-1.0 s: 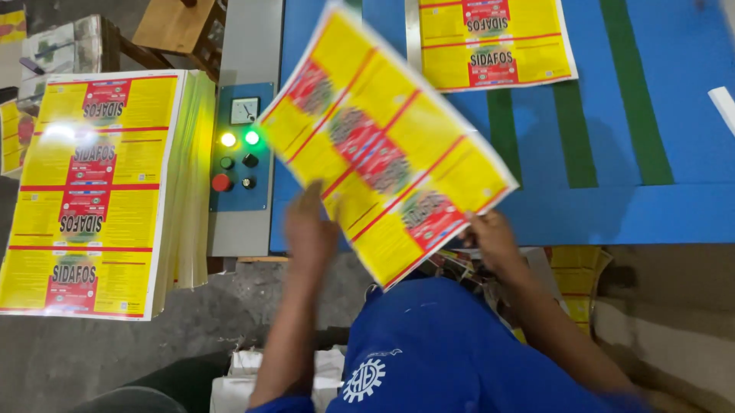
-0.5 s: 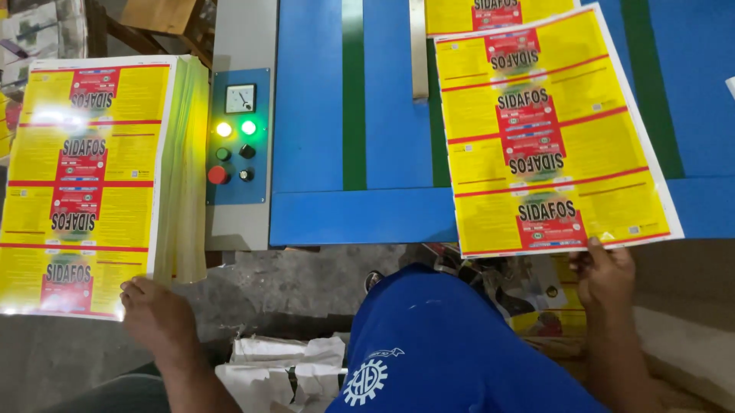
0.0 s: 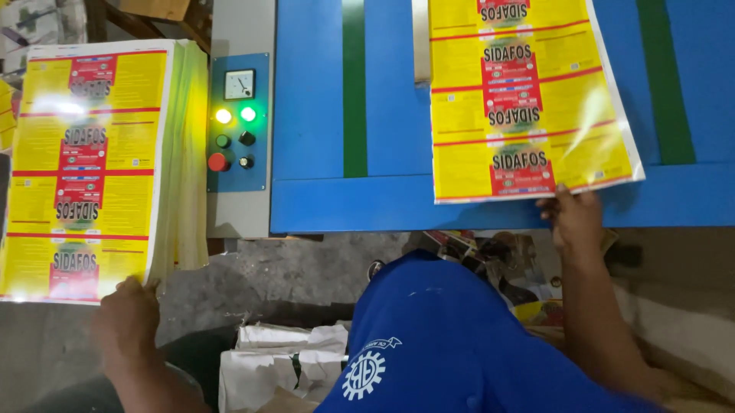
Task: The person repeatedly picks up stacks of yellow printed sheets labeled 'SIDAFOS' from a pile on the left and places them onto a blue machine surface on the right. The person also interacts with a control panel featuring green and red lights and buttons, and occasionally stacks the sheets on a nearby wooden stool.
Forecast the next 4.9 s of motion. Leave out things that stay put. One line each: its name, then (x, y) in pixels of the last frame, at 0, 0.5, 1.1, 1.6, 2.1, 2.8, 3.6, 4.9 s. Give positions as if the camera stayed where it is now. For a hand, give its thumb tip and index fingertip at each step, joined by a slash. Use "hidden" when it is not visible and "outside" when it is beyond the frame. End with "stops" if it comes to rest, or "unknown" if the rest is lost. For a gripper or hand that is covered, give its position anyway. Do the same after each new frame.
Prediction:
yellow SIDAFOS printed sheet: (519, 86) (509, 8) (509, 8) (509, 8) hidden hidden hidden hidden
yellow SIDAFOS printed sheet: (85, 173) (69, 170) (297, 187) (489, 119) (484, 107) (498, 37) (498, 37) hidden
yellow SIDAFOS printed sheet: hidden hidden (71, 183) (71, 183) (48, 188) (79, 177) (224, 176) (509, 53)
yellow SIDAFOS printed sheet: hidden hidden hidden hidden hidden hidden (57, 193) (76, 174)
left hand: (155, 281)/(135, 292) (112, 279)/(106, 284) (417, 183)/(405, 192) (185, 259)/(136, 267) (125, 304)/(130, 311) (123, 293)/(121, 296) (370, 173)/(364, 166) (122, 299)/(122, 310)
right hand: (559, 184)/(558, 176) (541, 175)/(541, 164) (415, 218)/(413, 210) (545, 188)/(543, 197) (568, 206)/(571, 197) (569, 148)/(570, 138) (369, 225)/(364, 200) (558, 132)/(557, 125)

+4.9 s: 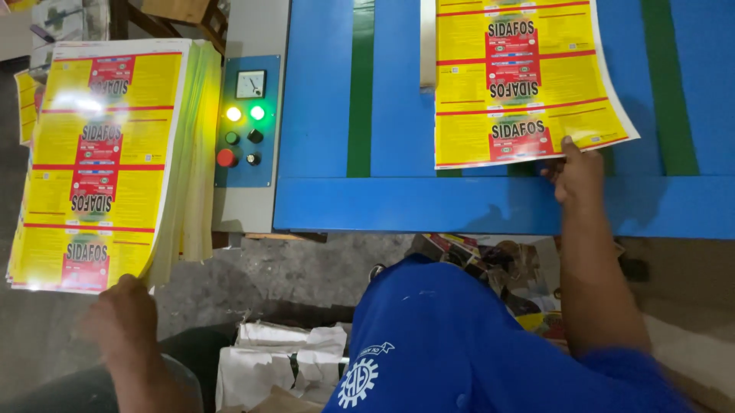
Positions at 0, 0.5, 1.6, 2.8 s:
yellow SIDAFOS printed sheet: (517, 63) (509, 14) (509, 14) hidden
yellow SIDAFOS printed sheet: (99, 168) (162, 167) (536, 122) (496, 25)
yellow SIDAFOS printed sheet: hidden (80, 182) (101, 165) (245, 157)
left hand: (134, 289)/(133, 300) (263, 215)/(258, 226) (158, 281)/(154, 290) (374, 192)/(372, 191)
right hand: (567, 142)/(566, 135) (455, 202)/(452, 186) (610, 232)/(609, 227) (406, 222)/(398, 200)

